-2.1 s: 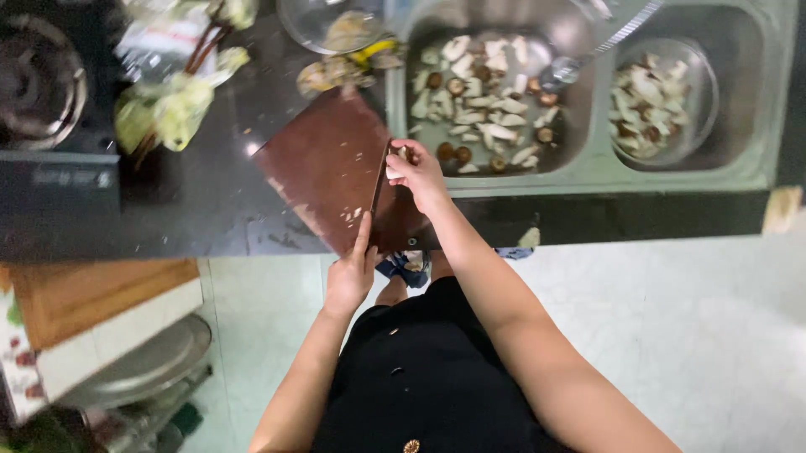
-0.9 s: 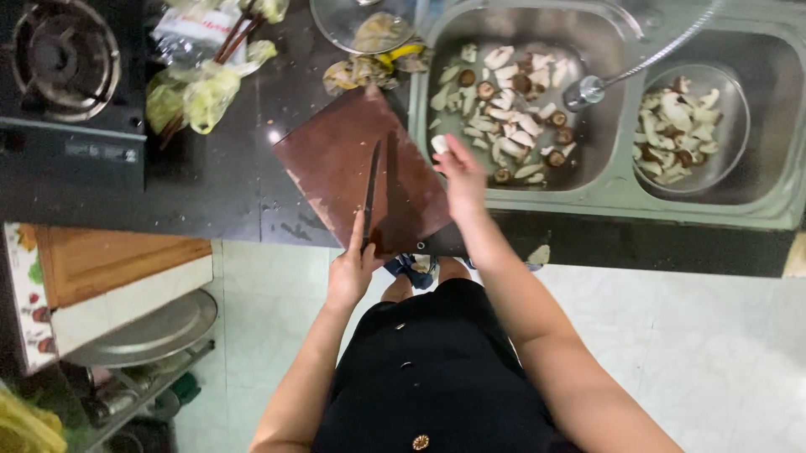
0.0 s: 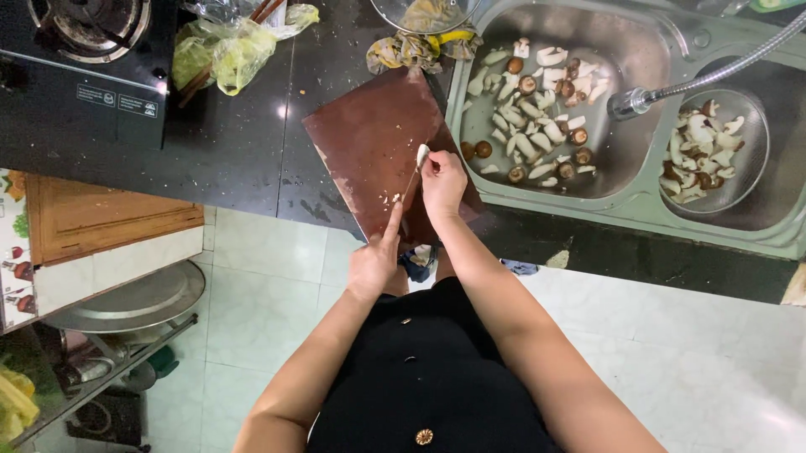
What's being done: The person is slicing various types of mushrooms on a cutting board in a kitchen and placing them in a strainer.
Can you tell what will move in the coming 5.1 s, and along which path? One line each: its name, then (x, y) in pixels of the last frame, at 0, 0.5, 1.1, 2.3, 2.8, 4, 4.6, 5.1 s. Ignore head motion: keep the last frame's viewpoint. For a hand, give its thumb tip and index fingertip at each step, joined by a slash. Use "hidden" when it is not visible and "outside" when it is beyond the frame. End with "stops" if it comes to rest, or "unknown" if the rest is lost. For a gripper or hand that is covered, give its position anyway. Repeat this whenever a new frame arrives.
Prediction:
kitchen knife with black handle: (407, 191) (414, 175) (410, 196) (403, 201) (402, 201) (426, 179) (408, 186) (415, 183)
white mushroom stem piece: (422, 155) (422, 151) (421, 158) (428, 162) (443, 162) hidden hidden hidden
left hand: (396, 241)/(397, 207) (398, 225)/(405, 188) (396, 244)/(396, 210) (396, 230)/(393, 193) (395, 246)/(387, 206) (425, 229)/(411, 188) (417, 236)/(396, 198) (416, 233)/(402, 194)
right hand: (427, 157)/(432, 158) (426, 159)/(430, 157) (428, 159)/(432, 159) (448, 141)/(416, 147) (443, 166)/(448, 156) (629, 141)/(628, 131) (555, 155)/(562, 154) (514, 133)/(511, 123)

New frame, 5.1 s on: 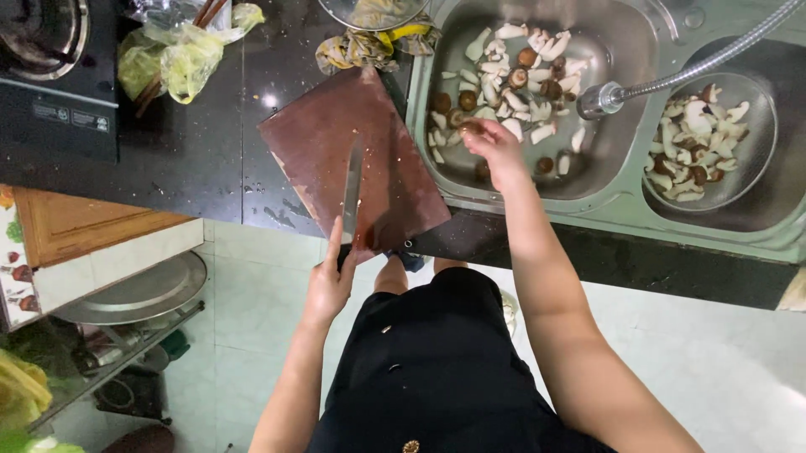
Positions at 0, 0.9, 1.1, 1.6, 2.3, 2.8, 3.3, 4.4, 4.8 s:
kitchen knife with black handle: (350, 205) (370, 200) (371, 200) (373, 212) (384, 189) (356, 209) (341, 211) (370, 192) (360, 193)
small round brown mushroom cap: (469, 130) (388, 173) (389, 173) (388, 172) (386, 172) (394, 178) hidden hidden hidden
left hand: (354, 256)/(335, 218) (367, 250)/(356, 216) (368, 252)/(359, 216) (366, 257)/(362, 224) (368, 232)/(371, 201) (357, 259)/(339, 222) (345, 263)/(325, 224) (383, 246)/(357, 211) (376, 245)/(348, 211)
right hand: (467, 137)/(467, 124) (393, 181)/(397, 176) (391, 179)/(398, 173) (394, 182)/(398, 176) (391, 181)/(396, 175) (393, 184)/(394, 158) (496, 171)/(504, 150) (475, 131)/(482, 114) (525, 104)/(511, 123)

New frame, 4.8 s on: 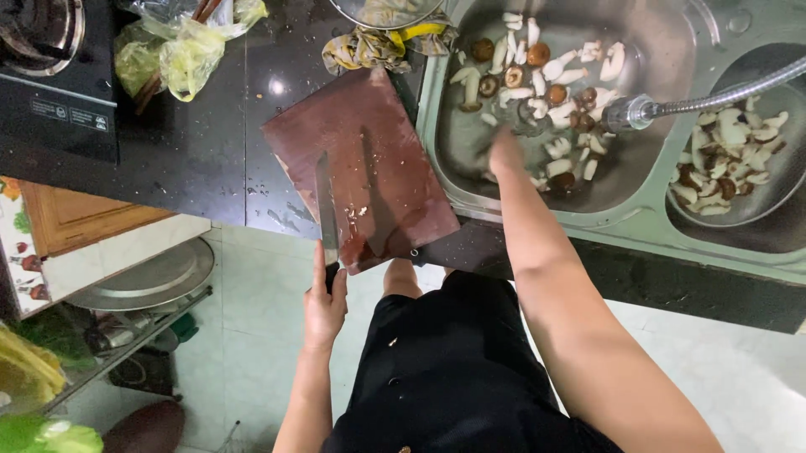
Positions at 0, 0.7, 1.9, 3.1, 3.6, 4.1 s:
kitchen knife with black handle: (327, 223) (337, 227) (365, 214) (361, 228) (369, 211) (359, 221)
long white mushroom with tan cap: hidden (443, 155) (371, 182) (373, 184) (376, 186) (393, 180)
left hand: (343, 275)/(315, 242) (343, 277)/(323, 242) (363, 256)/(356, 226) (361, 273)/(351, 241) (368, 257)/(358, 225) (355, 268)/(349, 238)
right hand: (507, 122)/(494, 138) (436, 172)/(466, 137) (379, 192)/(376, 177) (378, 193)/(376, 176) (383, 195)/(380, 179) (398, 186)/(397, 169)

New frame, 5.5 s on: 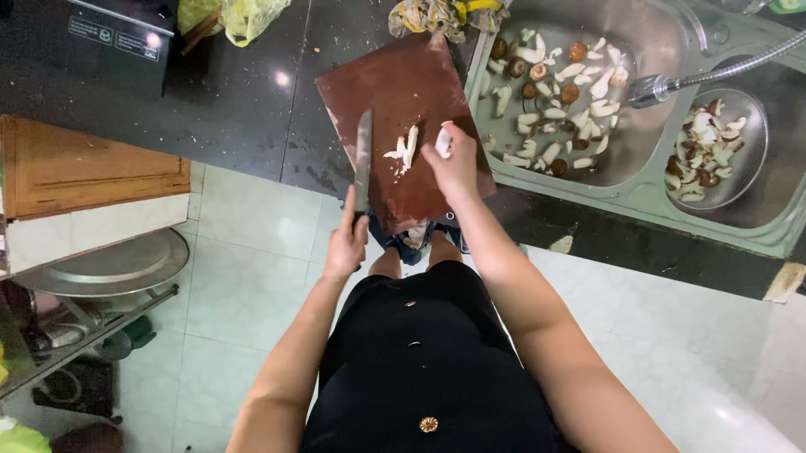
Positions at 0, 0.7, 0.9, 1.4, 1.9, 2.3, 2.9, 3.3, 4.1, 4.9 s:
kitchen knife with black handle: (363, 179) (422, 161) (446, 168) (430, 137) (422, 139) (419, 156) (420, 156) (426, 157) (437, 172) (434, 164)
long white mushroom with tan cap: (443, 142) (438, 137) (463, 140) (692, 175) hidden hidden hidden hidden hidden hidden
white-stemmed mushroom with small cap: hidden hidden hidden hidden hidden hidden (551, 125) (467, 127) (455, 130) (462, 135)
left hand: (367, 221)/(349, 187) (409, 212)/(411, 175) (435, 212)/(442, 171) (421, 195)/(417, 150) (426, 198)/(412, 156) (421, 210)/(408, 172) (417, 210)/(409, 171) (420, 207)/(415, 168) (425, 221)/(428, 184) (422, 210)/(421, 174)
right hand: (428, 146)/(447, 127) (452, 131)/(444, 120) (480, 137)/(469, 120) (712, 174)/(702, 165) (599, 122)/(593, 117) (509, 162)/(498, 151) (543, 123)/(550, 118) (472, 123)/(478, 111) (458, 135)/(464, 131) (463, 134)/(472, 136)

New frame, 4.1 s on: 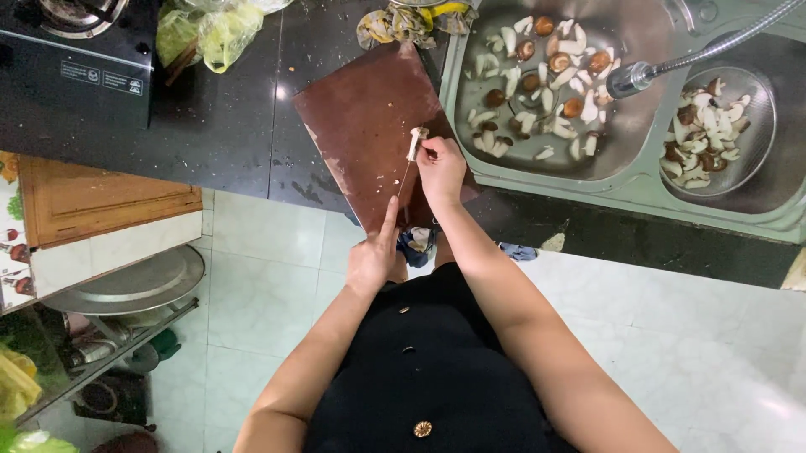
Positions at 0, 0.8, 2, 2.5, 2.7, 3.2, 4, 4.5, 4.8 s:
kitchen knife with black handle: (402, 186) (398, 178) (385, 177) (361, 186) (365, 187) (381, 169) (388, 184) stops
white-stemmed mushroom with small cap: (416, 142) (425, 146) (423, 151) (394, 138) (451, 148) (709, 159) hidden hidden hidden
left hand: (396, 235)/(392, 200) (392, 224)/(385, 190) (382, 225)/(369, 189) (365, 231)/(348, 195) (370, 231)/(350, 194) (383, 219)/(366, 180) (398, 229)/(377, 194) (401, 225)/(378, 190) (394, 228)/(371, 193)
right hand: (420, 147)/(424, 143) (425, 145)/(435, 146) (428, 154)/(436, 134) (391, 157)/(391, 137) (445, 144)/(449, 132) (730, 153)/(731, 150) (532, 125)/(535, 118) (500, 117)/(501, 105) (506, 108)/(506, 87)

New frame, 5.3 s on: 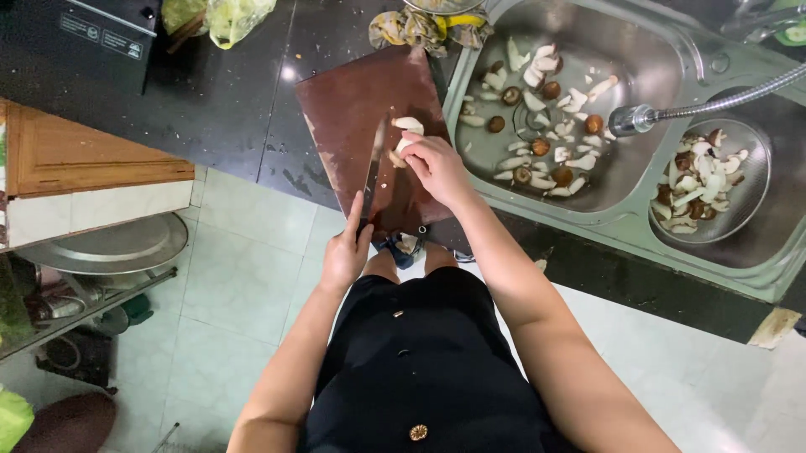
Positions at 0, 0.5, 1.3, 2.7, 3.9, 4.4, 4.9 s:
kitchen knife with black handle: (371, 180) (366, 178) (394, 143) (374, 171) (389, 162) (388, 179) (403, 159)
thick king oyster mushroom: (402, 150) (408, 138) (411, 135) (405, 148) stops
left hand: (369, 230)/(357, 193) (363, 228)/(356, 196) (382, 194)/(377, 157) (370, 220)/(363, 185) (377, 213)/(374, 177) (376, 231)/(374, 197) (391, 208)/(391, 176)
right hand: (408, 158)/(407, 155) (407, 147)/(416, 119) (413, 144)/(414, 125) (409, 153)/(419, 143) (408, 154)/(417, 146) (413, 144)/(420, 145) (416, 150)/(422, 150)

